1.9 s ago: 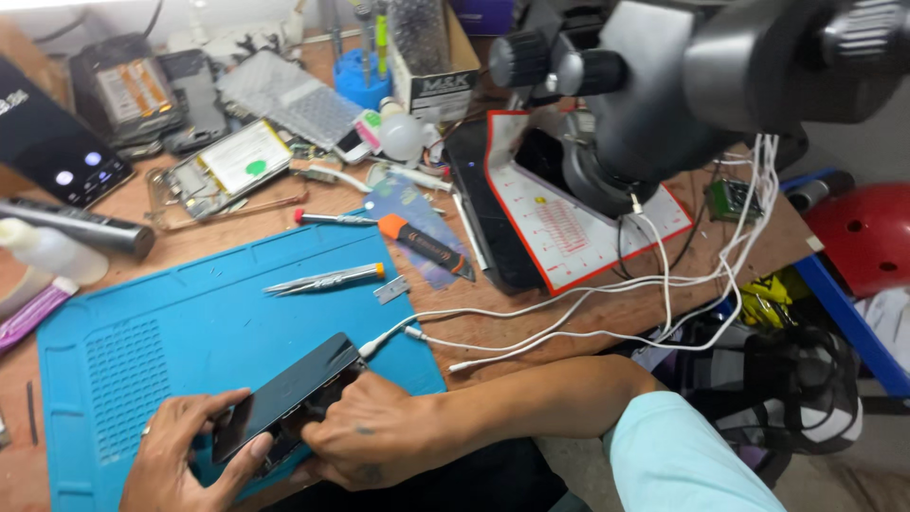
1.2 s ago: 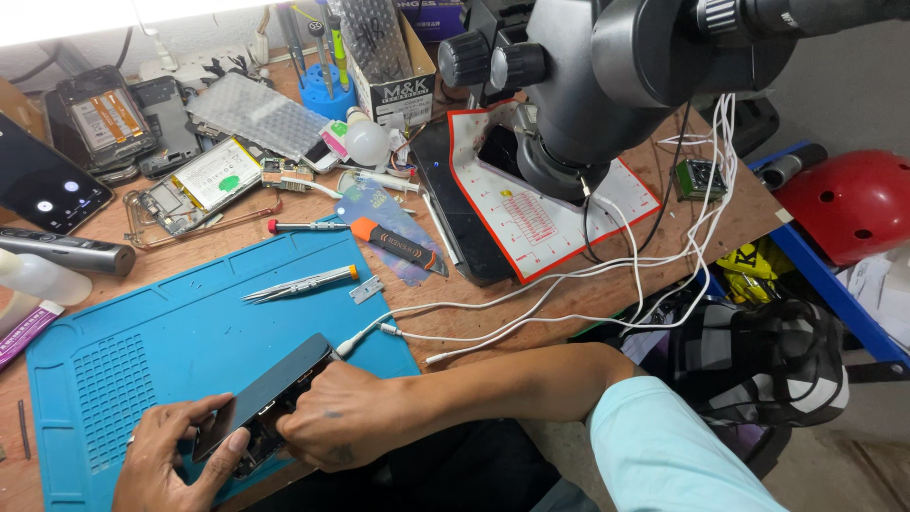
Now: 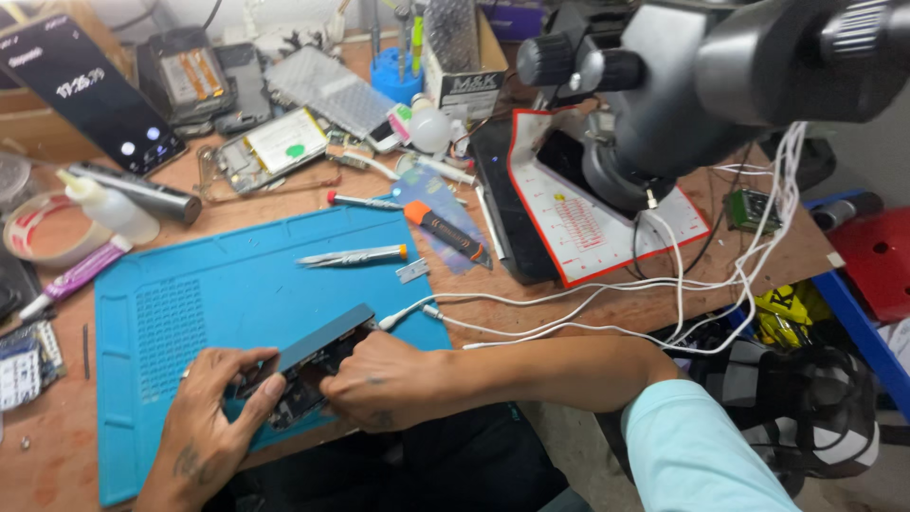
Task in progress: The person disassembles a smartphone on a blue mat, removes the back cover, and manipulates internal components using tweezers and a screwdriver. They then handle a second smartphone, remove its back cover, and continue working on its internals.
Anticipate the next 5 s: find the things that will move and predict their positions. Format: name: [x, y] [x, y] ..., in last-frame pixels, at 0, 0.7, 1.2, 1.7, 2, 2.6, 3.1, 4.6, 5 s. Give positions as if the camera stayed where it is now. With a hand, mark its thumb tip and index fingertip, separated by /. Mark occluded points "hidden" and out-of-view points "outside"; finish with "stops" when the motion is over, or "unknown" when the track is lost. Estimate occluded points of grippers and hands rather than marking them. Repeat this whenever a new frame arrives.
left hand: [278, 382]/[267, 358] [257, 371]/[266, 370] [253, 374]/[266, 372] [250, 376]/[264, 374] [250, 377]/[266, 377] [251, 374]/[264, 373] [248, 368]/[259, 360] stops
right hand: [348, 415]/[361, 393] [318, 384]/[310, 367] [313, 379]/[296, 375] [335, 381]/[301, 380] [331, 380]/[304, 382] [330, 376]/[288, 379] [339, 380]/[315, 380] [327, 376]/[314, 378] [325, 376]/[318, 383]

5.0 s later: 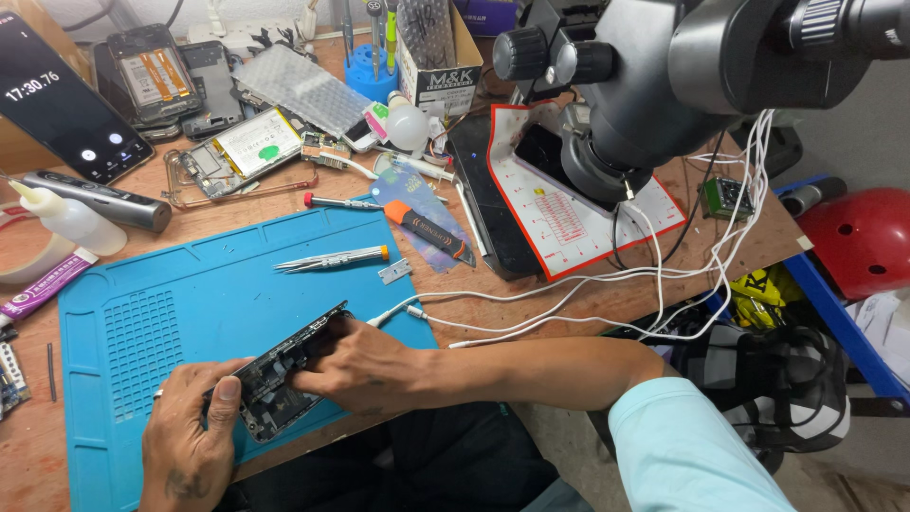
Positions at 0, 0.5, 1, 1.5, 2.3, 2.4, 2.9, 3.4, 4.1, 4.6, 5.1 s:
black smartphone: [284, 373] [285, 374] [284, 374] [281, 374] [299, 363] [295, 368] [298, 371] [300, 372] [297, 381] [307, 378] [362, 315]
left hand: [230, 374]/[248, 366] [230, 375]/[247, 364] [228, 376]/[246, 365] [229, 378]/[247, 364] [269, 414]/[241, 371] [273, 422]/[241, 371] [293, 436]/[247, 364] [301, 450]/[244, 360] [293, 436]/[244, 357] [232, 402]/[211, 364] [224, 398]/[214, 372]
right hand: [313, 375]/[306, 383] [311, 374]/[302, 382] [306, 379]/[289, 382] [308, 382]/[306, 387] [310, 435]/[317, 420] [308, 454]/[317, 436] [318, 490]/[309, 470] [330, 511]/[314, 491] [317, 423]/[249, 364] [332, 405]/[265, 340] [376, 345]/[344, 274]

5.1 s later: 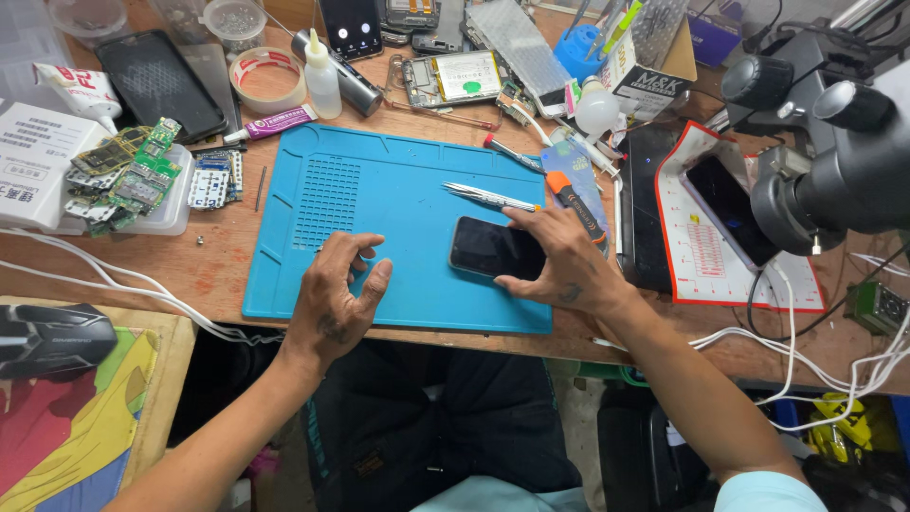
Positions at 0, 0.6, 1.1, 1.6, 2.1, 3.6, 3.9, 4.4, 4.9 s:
black smartphone: [506, 252] [527, 230] [534, 218] [541, 227] stops
left hand: [391, 265]/[381, 245] [387, 264]/[380, 249] [383, 260]/[382, 248] [392, 272]/[386, 258] [395, 273]/[391, 259] [403, 274]/[396, 260] [395, 261]/[391, 257] [389, 267]/[386, 264] [397, 268]/[393, 272]
right hand: [505, 283]/[508, 210] [524, 259]/[535, 192] [527, 248]/[544, 184] [454, 272]/[464, 209] [405, 244]/[411, 227] [413, 272]/[418, 262] [410, 278]/[409, 265] [412, 272]/[414, 259] [420, 266]/[424, 258]

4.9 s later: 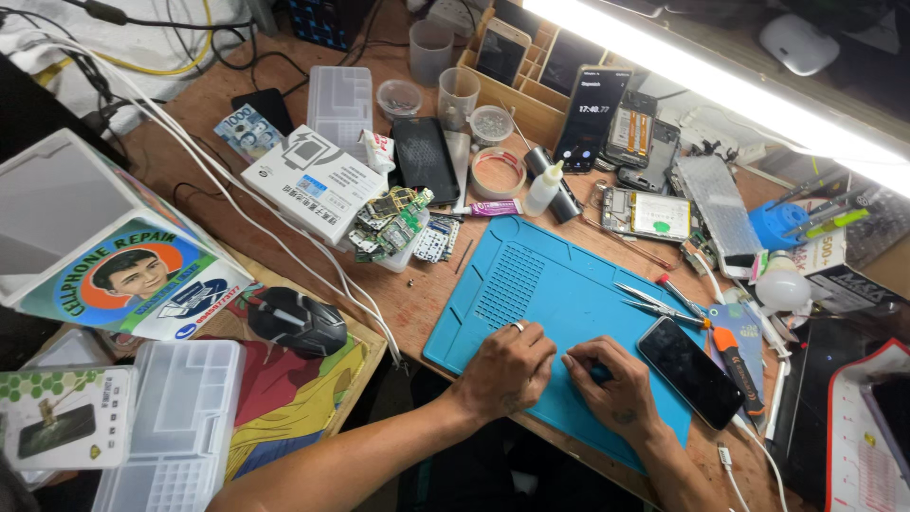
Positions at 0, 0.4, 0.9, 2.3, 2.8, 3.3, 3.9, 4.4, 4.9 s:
bubble wrap sleeve: [718, 205] [718, 205] [718, 205] [720, 193] [741, 188] [784, 220] [769, 193] [756, 198] [739, 201]
left hand: [549, 358]/[544, 360] [552, 358]/[547, 354] [545, 353]/[551, 345] [552, 357]/[558, 350] stops
right hand: [565, 362]/[571, 356] [569, 358]/[575, 350] [570, 356]/[576, 348] [714, 237]/[739, 209] [761, 212]/[770, 213] [820, 225]/[824, 212] [788, 220]/[794, 215] [759, 229]/[761, 223] [719, 236]/[725, 227]

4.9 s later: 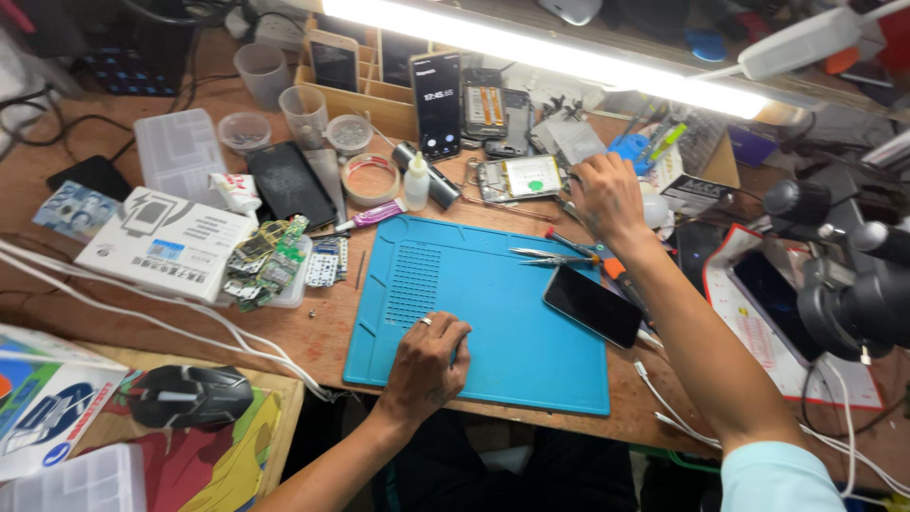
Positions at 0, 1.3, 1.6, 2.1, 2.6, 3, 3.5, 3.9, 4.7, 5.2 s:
blue 1000 banknote: [75, 212] [75, 212] [81, 214] [84, 209] [66, 163] [163, 112] [245, 123] [226, 125] [255, 123] [255, 123]
blue smartphone: [91, 179] [91, 179] [78, 181] [70, 190] [35, 117] [142, 81] [257, 112] [265, 118] [275, 75] [352, 159]
left hand: [462, 339]/[465, 333] [494, 367]/[501, 346] [495, 367]/[498, 350] [495, 364]/[496, 347] [497, 348]/[493, 326] [472, 332]/[467, 332] [474, 337]/[478, 327] [476, 334]/[472, 337] [471, 332]/[471, 330] [470, 326]/[467, 326]
right hand: [572, 182]/[574, 173] [113, 217]/[126, 154] [115, 236]/[125, 179] [72, 191]/[116, 193] [57, 129]/[62, 113] [161, 78]/[158, 67] [241, 99]/[263, 85] [256, 94]/[248, 93] [287, 64]/[290, 45] [350, 135]/[348, 120]

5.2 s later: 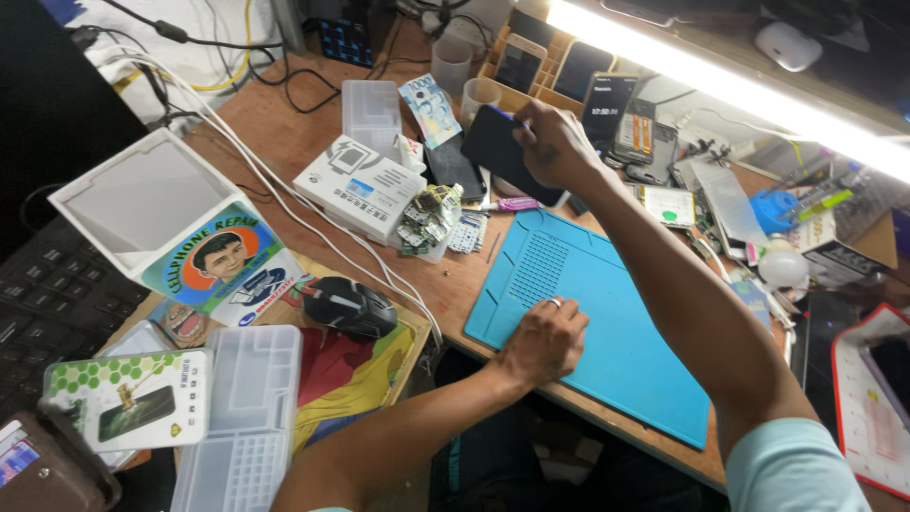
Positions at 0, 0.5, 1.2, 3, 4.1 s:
blue smartphone: [512, 154] [658, 320] [671, 383] [676, 369] [659, 359]
left hand: [577, 332]/[574, 332] [577, 323]/[579, 313] [440, 140]/[420, 88] [390, 215]/[379, 198] [645, 357]/[638, 343]
right hand: [519, 132]/[520, 118] [677, 308]/[674, 291] [684, 373]/[673, 353] [693, 359]/[685, 338] [666, 357]/[609, 328]

